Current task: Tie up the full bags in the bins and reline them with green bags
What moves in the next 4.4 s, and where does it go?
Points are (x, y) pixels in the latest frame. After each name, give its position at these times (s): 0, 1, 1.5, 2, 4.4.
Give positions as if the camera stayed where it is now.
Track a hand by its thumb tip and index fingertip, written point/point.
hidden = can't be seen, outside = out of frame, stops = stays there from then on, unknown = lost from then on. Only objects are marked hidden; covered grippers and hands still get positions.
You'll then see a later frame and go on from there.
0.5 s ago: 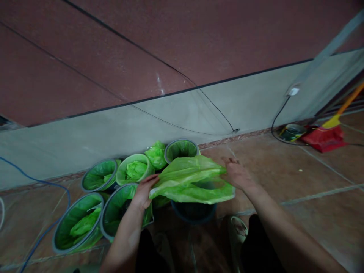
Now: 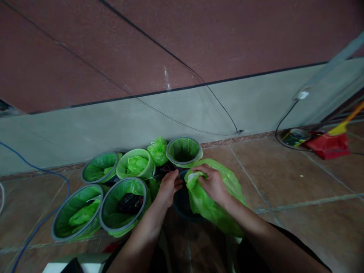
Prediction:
green plastic bin bag: (217, 196) (201, 175) (204, 162) (198, 168) (188, 164)
left hand: (179, 172)/(179, 173) (163, 173)/(163, 166) (160, 175)/(159, 170) (158, 173)/(158, 169) (143, 171)/(141, 166)
right hand: (201, 176)/(191, 171) (238, 160)/(230, 152) (248, 158)/(245, 153) (238, 162)/(234, 153) unknown

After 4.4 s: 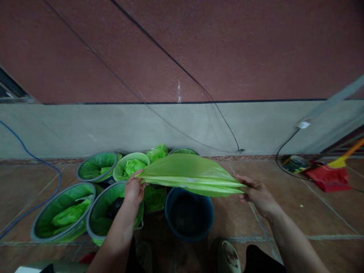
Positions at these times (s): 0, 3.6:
green plastic bin bag: (189, 176) (166, 200)
left hand: (143, 177)/(142, 171) (142, 188)/(144, 185)

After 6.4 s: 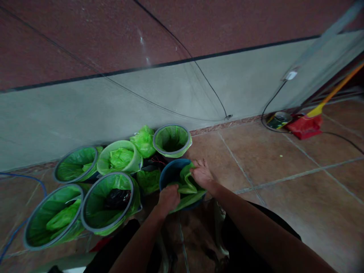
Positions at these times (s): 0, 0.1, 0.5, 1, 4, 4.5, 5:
left hand: (176, 193)/(178, 193) (171, 189)/(172, 189) (162, 179)/(161, 172) (170, 171)/(171, 173) (171, 207)/(168, 207) (168, 206)/(167, 210) (162, 204)/(160, 204)
right hand: (191, 172)/(191, 173) (195, 169)/(195, 171) (197, 167)/(199, 171) (189, 165)/(188, 165) (201, 206)/(201, 204) (199, 205)/(198, 205) (208, 193)/(207, 192)

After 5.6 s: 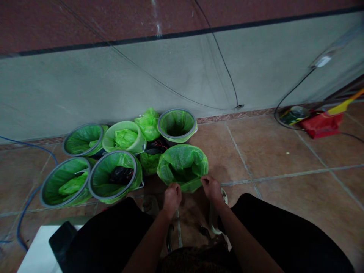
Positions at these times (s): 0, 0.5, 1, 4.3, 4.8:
green plastic bin bag: (183, 168) (183, 167) (180, 166) (185, 169) (190, 174)
left hand: (179, 189)/(182, 191) (189, 196)/(193, 190) (176, 191)/(180, 193) (171, 156)/(166, 149) (175, 152)/(176, 150)
right hand: (203, 180)/(201, 180) (197, 190)/(193, 191) (195, 191)/(188, 184) unknown

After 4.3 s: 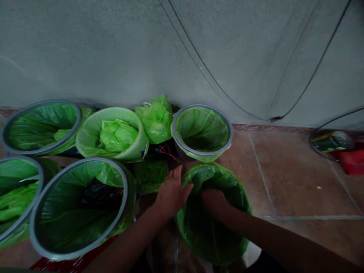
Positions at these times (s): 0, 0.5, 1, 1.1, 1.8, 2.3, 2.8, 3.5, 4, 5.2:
green plastic bin bag: (213, 215) (212, 214) (214, 214) (215, 213) (213, 214) (213, 214) (213, 215) (219, 208) (221, 208) (221, 220)
blue plastic bin: (213, 217) (213, 217) (213, 217) (213, 217) (213, 217) (213, 217) (214, 217) (221, 212) (225, 213) (223, 223)
left hand: (190, 183)/(181, 166) (194, 175)/(195, 169) (197, 178)/(193, 161) (201, 170)/(200, 162) (194, 174)/(194, 171) (204, 174)/(201, 162) (200, 171)/(203, 167) (184, 196)/(179, 193) (198, 165)/(198, 166) (201, 171)/(200, 174)

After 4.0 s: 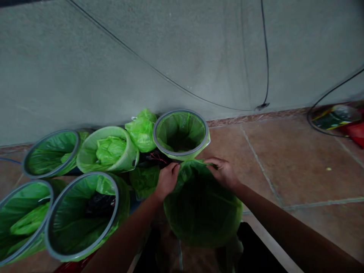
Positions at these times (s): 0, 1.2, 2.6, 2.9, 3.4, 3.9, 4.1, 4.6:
green plastic bin bag: (202, 203) (202, 214) (197, 209) (203, 201) (204, 202) (203, 203) (201, 206) (200, 206)
blue plastic bin: (202, 206) (202, 216) (197, 211) (203, 204) (204, 204) (203, 205) (201, 209) (199, 208)
left hand: (179, 166)/(181, 167) (181, 171)/(183, 174) (171, 177)/(170, 175) (174, 182)/(169, 177) (186, 162)/(185, 165) (182, 169)/(182, 166) (177, 174)/(176, 172) (184, 162)/(183, 168)
right hand: (207, 165)/(202, 165) (192, 174)/(193, 177) (216, 171)/(216, 166) (207, 167)/(207, 159) (207, 168)/(204, 170) (201, 162)/(197, 162) (200, 168)/(197, 171) (211, 157)/(207, 159)

